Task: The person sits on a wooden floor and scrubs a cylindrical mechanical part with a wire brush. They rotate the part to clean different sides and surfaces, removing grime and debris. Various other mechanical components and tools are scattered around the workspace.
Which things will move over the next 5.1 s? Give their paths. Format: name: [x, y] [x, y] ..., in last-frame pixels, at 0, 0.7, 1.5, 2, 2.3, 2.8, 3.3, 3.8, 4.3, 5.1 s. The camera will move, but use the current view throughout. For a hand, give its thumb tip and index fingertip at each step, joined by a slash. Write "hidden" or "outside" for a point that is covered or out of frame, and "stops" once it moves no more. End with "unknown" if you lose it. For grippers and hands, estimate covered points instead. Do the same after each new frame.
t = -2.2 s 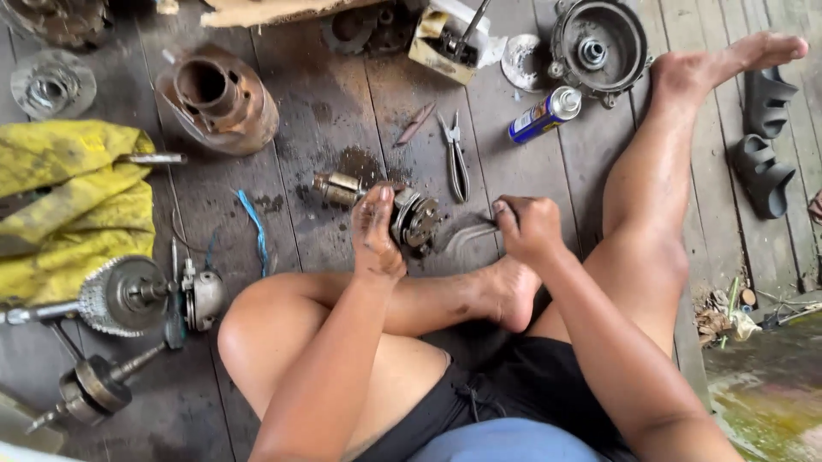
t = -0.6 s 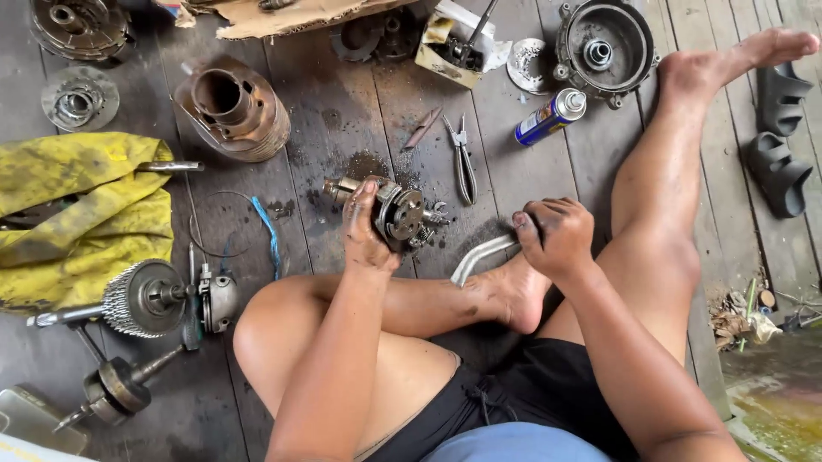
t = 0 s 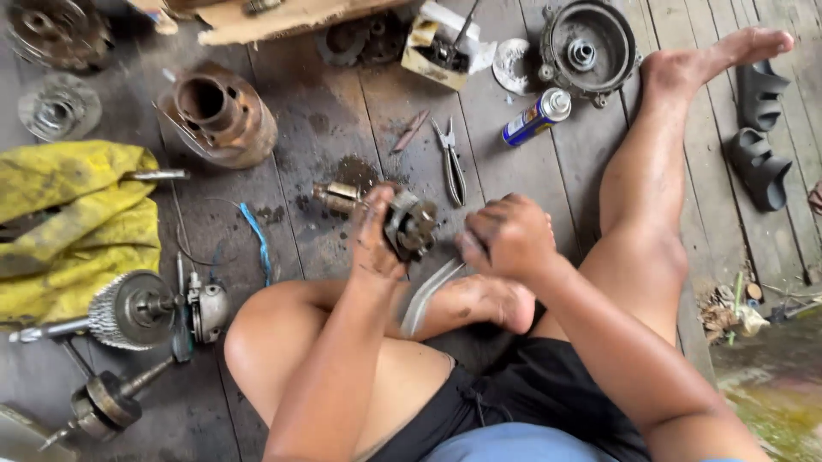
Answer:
greasy round metal gear selector part: [408, 226] [420, 233] [397, 205] [435, 224] [428, 213] [432, 225] [438, 229] [442, 233] [444, 241] [451, 227]
wire brush with curved handle: [434, 285] [458, 244] [491, 248] [446, 292] [538, 189] [493, 280] [459, 288] [477, 246] [491, 223] [552, 222]
left hand: [386, 211]/[388, 195] [399, 191]/[416, 202] [376, 198]/[384, 174] [422, 196]/[426, 189] [420, 188]/[406, 179] [413, 198]/[426, 181] [422, 207]/[445, 183] [441, 214]/[451, 197] [452, 205]/[441, 196] [449, 213]/[433, 190]
right hand: [470, 223]/[478, 221] [477, 211]/[488, 217] [514, 238]/[503, 245] [486, 214]/[498, 220] [557, 183]/[552, 197] [512, 231]/[508, 253] [496, 227]/[498, 231] [511, 209]/[517, 210] [529, 209]/[533, 215] [562, 199]/[549, 228]

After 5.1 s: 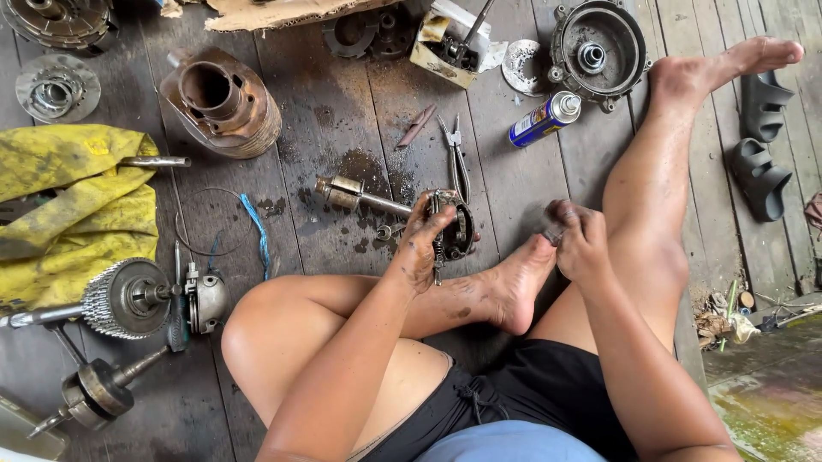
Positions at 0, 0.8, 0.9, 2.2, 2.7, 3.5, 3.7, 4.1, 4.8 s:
greasy round metal gear selector part: [451, 228] [455, 239] [459, 233] [457, 256] [458, 229] [452, 236] [442, 234] [435, 221] [436, 220]
wire brush with curved handle: [552, 227] [506, 232] [498, 263] [471, 297] [470, 275] [490, 237] [493, 244] [546, 208] [534, 235]
left hand: [450, 213]/[434, 190] [464, 220]/[463, 206] [468, 220]/[468, 208] [465, 235]/[460, 224] [463, 204]/[449, 198] [442, 209]/[446, 203] [437, 205]/[440, 200] [414, 197]/[408, 186] [397, 204]/[431, 178]
right hand: [563, 204]/[549, 233] [539, 214]/[541, 205] [535, 224]/[538, 221] [508, 251]/[515, 244] [515, 234]/[517, 227] [519, 212]/[519, 212] [526, 215]/[526, 214] [552, 227]/[541, 231] [502, 243]/[503, 234]

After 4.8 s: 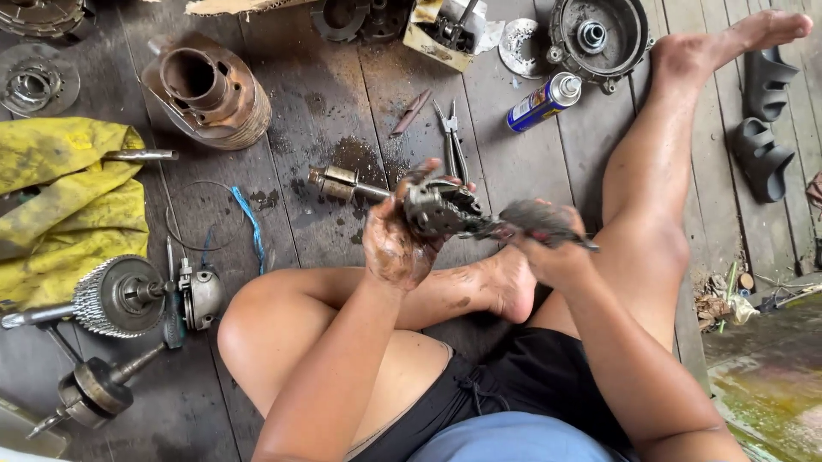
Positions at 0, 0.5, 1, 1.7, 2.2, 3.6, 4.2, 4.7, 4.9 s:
greasy round metal gear selector part: [437, 209] [452, 225] [438, 223] [441, 236] [426, 240] [402, 211] [424, 236] [419, 246] [386, 252]
wire brush with curved handle: [539, 225] [547, 205] [463, 214] [459, 216] [478, 205] [541, 181] [546, 213] [447, 224] [445, 234]
left hand: [396, 193]/[432, 165] [449, 199]/[455, 188] [439, 202]/[435, 193] [447, 215]/[437, 199] [437, 219]/[415, 201] [406, 191]/[410, 161] [404, 213]/[410, 203] [419, 233]/[414, 216] [381, 234]/[362, 219]
right hand: [506, 232]/[507, 223] [527, 219]/[536, 216] [483, 221]/[498, 215] [485, 223]/[500, 211] [481, 219]/[495, 215] [533, 195]/[542, 211] [528, 230]/[545, 247] [472, 239]/[485, 228] [475, 241]/[485, 224]

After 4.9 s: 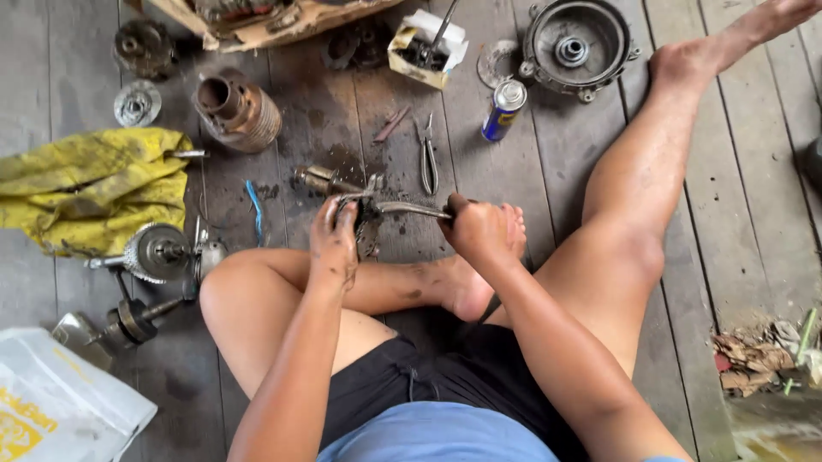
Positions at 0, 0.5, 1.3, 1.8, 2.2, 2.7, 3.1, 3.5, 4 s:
greasy round metal gear selector part: [360, 221] [352, 214] [365, 224] [371, 231] [365, 234] [362, 229] [372, 243] [374, 226] [389, 191]
wire brush with curved handle: [414, 209] [398, 221] [418, 194] [420, 212] [419, 208] [457, 194] [421, 236] [423, 217] [452, 179]
left hand: [350, 202]/[343, 194] [358, 198]/[346, 194] [358, 213]/[360, 206] [370, 207]/[376, 195] [364, 215]/[373, 205] [373, 231]/[368, 206] [378, 249]/[360, 233] [380, 235]/[356, 226] [395, 197]/[377, 182]
right hand: [444, 218]/[453, 203] [423, 225]/[432, 213] [439, 215]/[446, 204] [424, 212]/[435, 210] [435, 219]/[444, 208] [433, 225]/[443, 216] [437, 244]/[440, 223] [427, 242]/[430, 225] [448, 207]/[453, 196]

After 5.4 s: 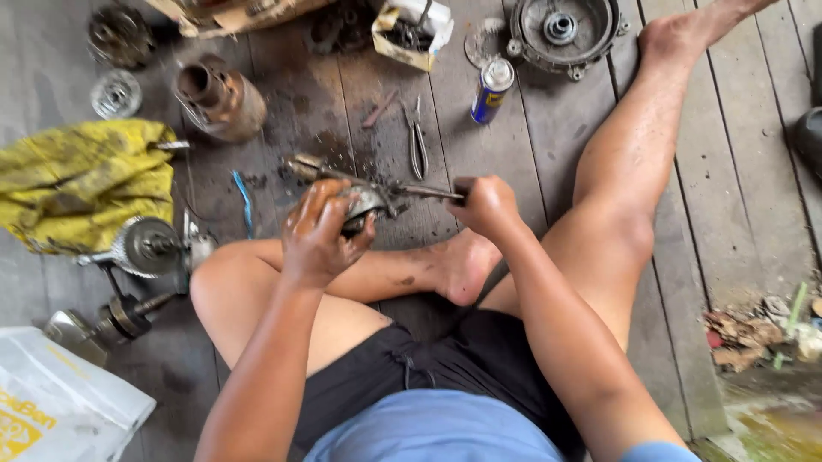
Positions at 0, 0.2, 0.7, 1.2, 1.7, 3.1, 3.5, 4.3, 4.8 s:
greasy round metal gear selector part: [361, 207] [364, 226] [356, 222] [374, 213] [341, 220] [371, 239] [368, 222] [358, 194] [318, 163]
wire brush with curved handle: [425, 191] [420, 218] [449, 184] [464, 171] [412, 196] [440, 126] [408, 187] [405, 186] [462, 127]
left hand: [372, 217]/[352, 206] [371, 232]/[351, 218] [368, 219]/[349, 206] [370, 199]/[343, 203] [373, 223]/[338, 205] [387, 254]/[388, 236] [386, 233]/[375, 202] [372, 202]/[364, 180] [330, 155]/[297, 133]
right hand: [447, 210]/[454, 196] [445, 225]/[444, 203] [461, 206]/[474, 206] [449, 199]/[454, 198] [437, 216]/[443, 207] [437, 179]/[441, 147] [425, 232]/[420, 194] [434, 241]/[422, 196] [465, 170]/[476, 131]

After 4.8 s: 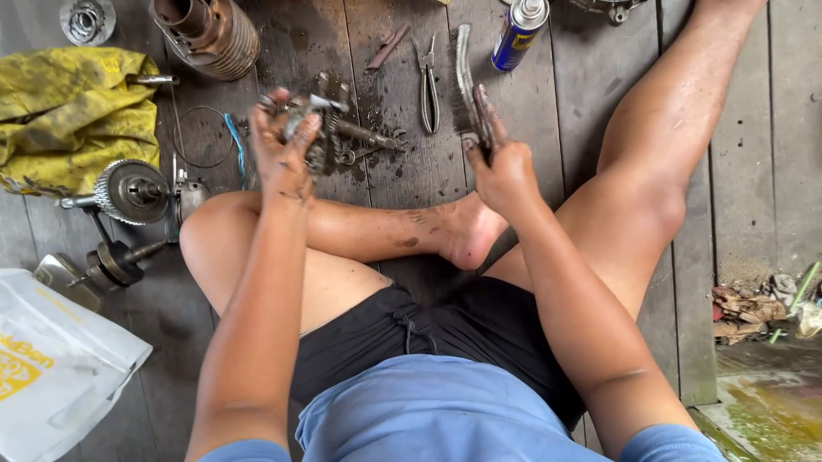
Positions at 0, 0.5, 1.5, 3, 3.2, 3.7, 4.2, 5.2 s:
greasy round metal gear selector part: [308, 131] [330, 162] [264, 158] [289, 175] [271, 182] [289, 174] [283, 176] [297, 193]
wire brush with curved handle: [470, 98] [406, 127] [393, 164] [349, 168] [391, 175] [371, 155] [357, 161] [383, 185]
left hand: [322, 122]/[284, 93] [309, 142]/[326, 134] [271, 146]/[262, 136] [289, 164]/[285, 155] [285, 174]/[276, 161] [290, 164]/[287, 159] [257, 157]/[282, 158] [265, 175]/[272, 162]
right hand: [470, 147]/[485, 103] [410, 178]/[414, 175] [404, 198]/[412, 186] [372, 197]/[383, 189] [408, 211]/[420, 195] [380, 196]/[392, 188] [380, 196]/[393, 191] [419, 216]/[439, 198]

